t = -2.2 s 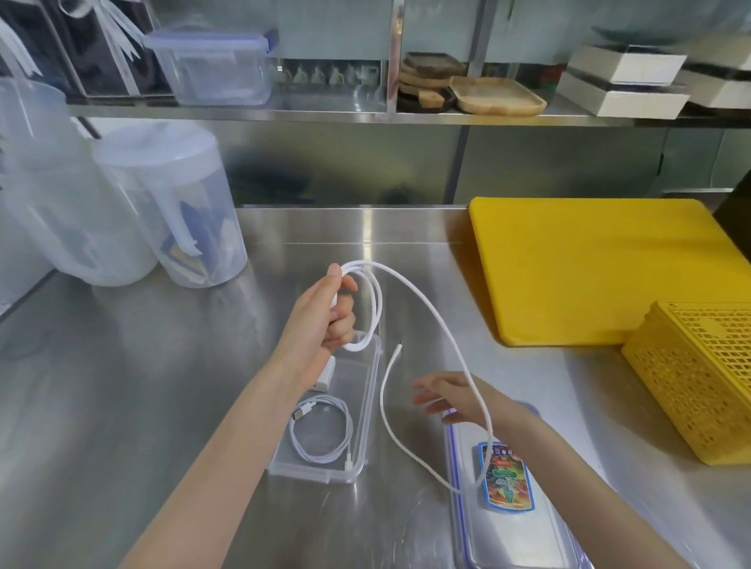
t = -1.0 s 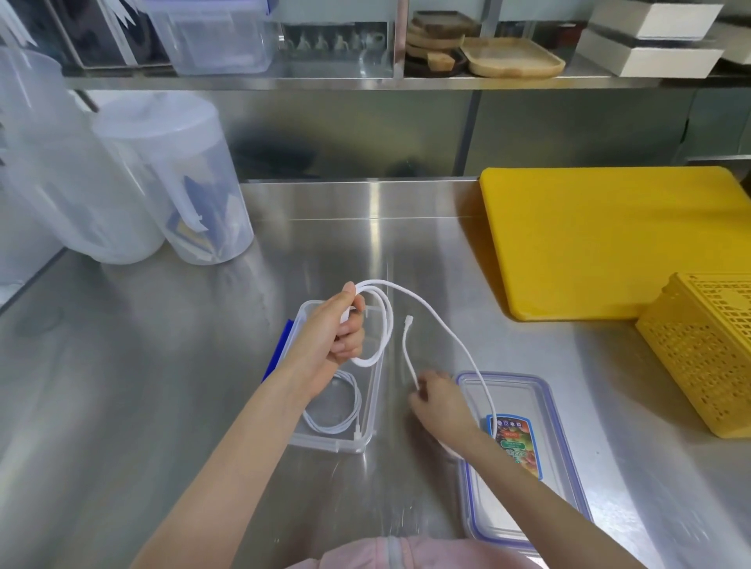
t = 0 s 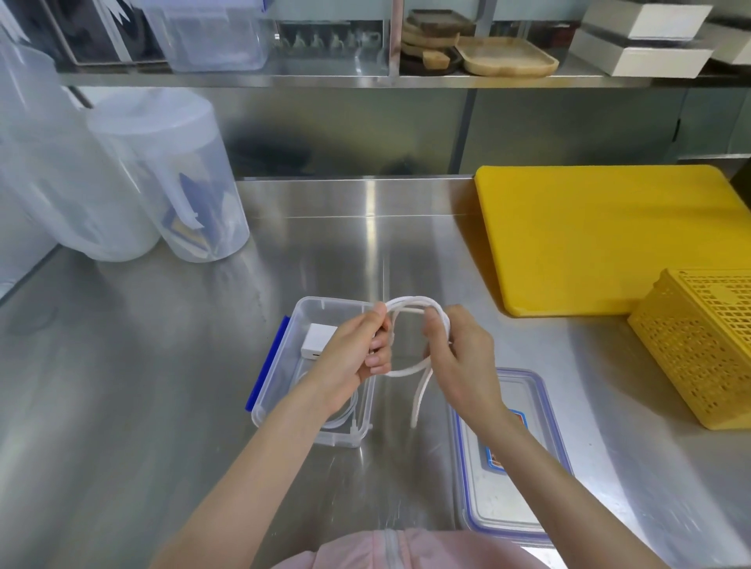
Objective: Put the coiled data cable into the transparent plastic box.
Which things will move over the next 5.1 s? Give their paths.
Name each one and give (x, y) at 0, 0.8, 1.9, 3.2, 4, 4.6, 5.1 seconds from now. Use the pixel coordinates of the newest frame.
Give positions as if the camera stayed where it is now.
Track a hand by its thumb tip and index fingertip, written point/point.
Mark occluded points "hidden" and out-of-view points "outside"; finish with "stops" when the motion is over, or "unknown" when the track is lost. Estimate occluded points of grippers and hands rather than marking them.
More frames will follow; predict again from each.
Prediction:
white data cable: (413, 337) (293, 304) (342, 296) (405, 310) (418, 350) (371, 326) (308, 305)
left hand: (385, 301)/(389, 331) (236, 271)/(249, 287) (291, 264)/(305, 280) (364, 280)/(385, 299) (396, 318)/(409, 330) (340, 307)/(348, 310) (263, 275)/(255, 291)
right hand: (427, 308)/(418, 327) (499, 330)/(483, 327) (435, 311)/(422, 302) (406, 321)/(399, 355) (411, 351)/(432, 372) (497, 285)/(474, 281) (512, 303)/(507, 284)

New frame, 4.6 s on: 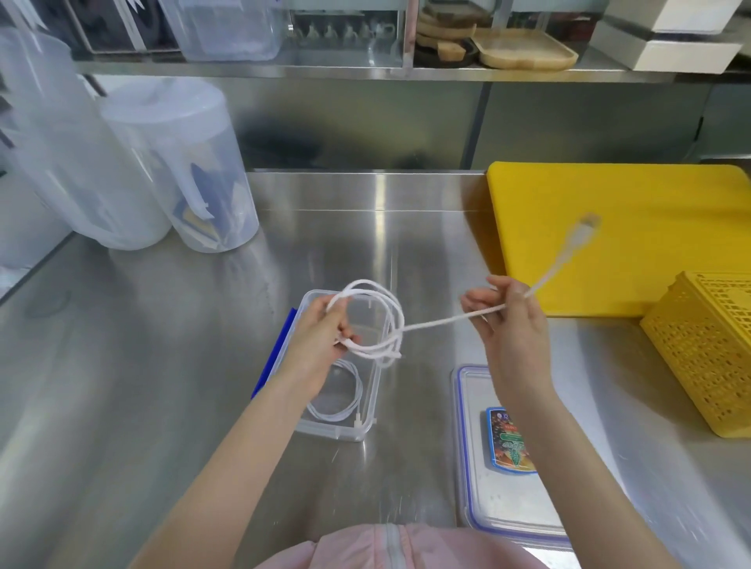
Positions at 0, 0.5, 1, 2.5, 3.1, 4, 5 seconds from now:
white data cable: (378, 321) (315, 298) (380, 293) (409, 360) (407, 354) (316, 288) (369, 309)
left hand: (348, 301)/(355, 304) (272, 267)/(264, 283) (347, 249)/(343, 273) (408, 318)/(404, 346) (396, 310)/(395, 336) (280, 254)/(287, 277) (335, 264)/(336, 302)
right hand: (508, 283)/(484, 279) (522, 302)/(518, 282) (386, 332)/(387, 324) (418, 327)/(408, 332) (426, 334)/(407, 313) (463, 362)/(450, 347) (488, 284)/(475, 296)

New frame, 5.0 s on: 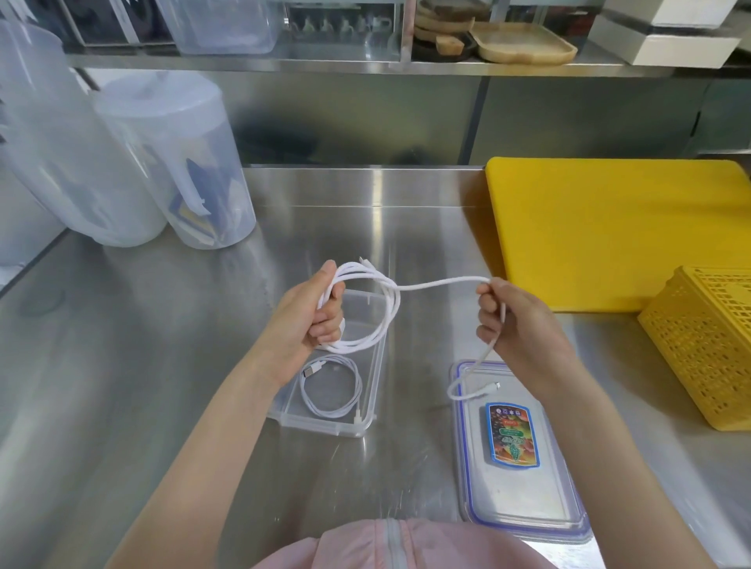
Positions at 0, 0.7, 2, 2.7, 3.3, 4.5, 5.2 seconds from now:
white data cable: (368, 305) (371, 306) (402, 352) (411, 346) (398, 333) (390, 313) (377, 304)
left hand: (334, 260)/(335, 298) (342, 271)/(365, 282) (396, 308)/(407, 322) (389, 309)/(403, 327) (372, 292)/(384, 298) (350, 279)/(359, 280) (336, 270)/(346, 272)
right hand: (488, 280)/(476, 292) (467, 300)/(449, 310) (408, 333)/(400, 322) (429, 324)/(415, 317) (417, 322)/(406, 321) (438, 317)/(421, 316) (432, 320)/(417, 337)

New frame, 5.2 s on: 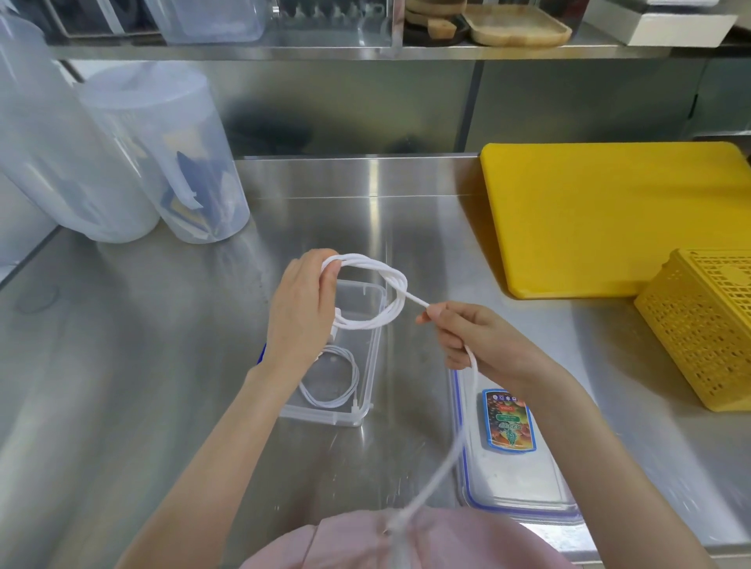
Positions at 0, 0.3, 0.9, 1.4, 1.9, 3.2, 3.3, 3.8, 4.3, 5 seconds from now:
white data cable: (371, 293) (379, 281) (413, 277) (413, 283) (427, 295) (417, 305) (417, 306) (424, 320) (420, 325) (412, 327)
left hand: (328, 260)/(339, 261) (336, 247)/(356, 255) (374, 265)/(400, 273) (380, 278)/(400, 275) (401, 291)/(416, 291) (387, 302)/(407, 298) (385, 301)/(410, 297) (365, 288)/(387, 278) (391, 325)/(419, 327) (404, 298)/(391, 336)
right hand: (426, 308)/(411, 325) (411, 304)/(398, 335) (430, 288)/(415, 294) (432, 296)/(419, 288) (441, 297)/(433, 291) (427, 302)/(414, 293) (427, 300)/(413, 292) (445, 289)/(430, 286) (437, 283)/(415, 274) (426, 291)/(410, 276)

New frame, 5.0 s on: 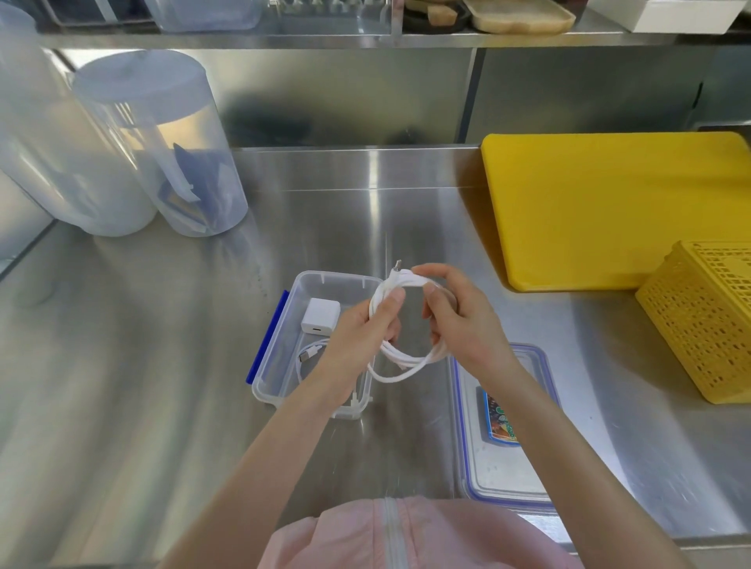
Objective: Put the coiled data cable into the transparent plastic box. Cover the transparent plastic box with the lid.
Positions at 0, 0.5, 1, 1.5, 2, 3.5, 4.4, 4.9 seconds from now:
white data cable: (411, 320) (409, 323) (392, 316) (330, 322) (309, 343) (332, 367) stops
clear lid with blue seal and colorful label: (512, 425) (512, 425) (512, 425) (512, 425) (512, 425) (512, 425) (515, 422) (500, 401)
left hand: (403, 291)/(390, 329) (403, 297)/(395, 334) (369, 279)/(385, 298) (318, 298)/(330, 306) (293, 337)/(294, 325) (336, 334)/(335, 320) (461, 405)/(458, 395) (457, 390)/(454, 357)
right hand: (425, 284)/(409, 269) (436, 268)/(430, 263) (448, 269)/(434, 272) (371, 303)/(370, 295) (350, 327)/(344, 319) (375, 330)/(366, 312) (525, 399)/(534, 375) (519, 368)/(522, 352)

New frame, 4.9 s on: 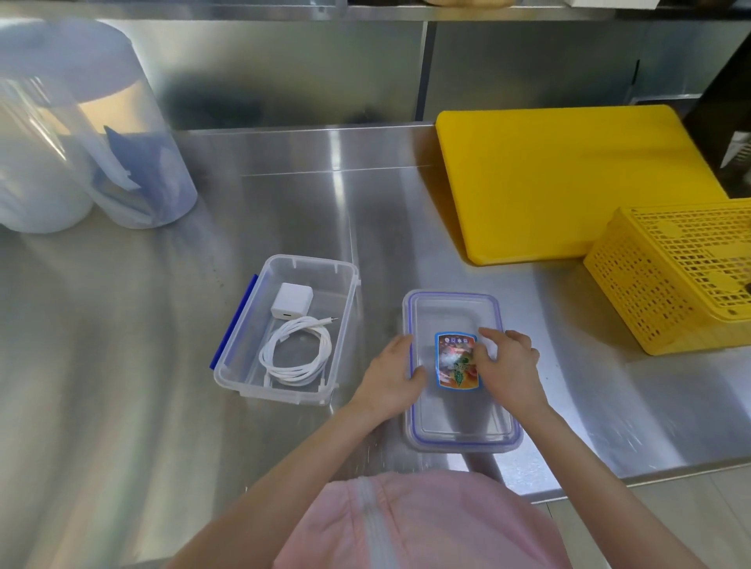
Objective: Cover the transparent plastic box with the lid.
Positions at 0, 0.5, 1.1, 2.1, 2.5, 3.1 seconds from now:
clear lid with blue seal and colorful label: (459, 368) (370, 313) (280, 319) (317, 311) stops
transparent plastic box with blue latch: (290, 328) (290, 328) (290, 328) (323, 326) stops
left hand: (419, 363)/(417, 332) (323, 297)/(325, 267) (240, 304)/(261, 288) (274, 306)/(282, 287) (279, 308)/(258, 297) (276, 303)/(273, 313)
right hand: (478, 337)/(481, 322) (410, 279)/(412, 265) (322, 320)/(329, 291) (361, 301)/(363, 290) stops

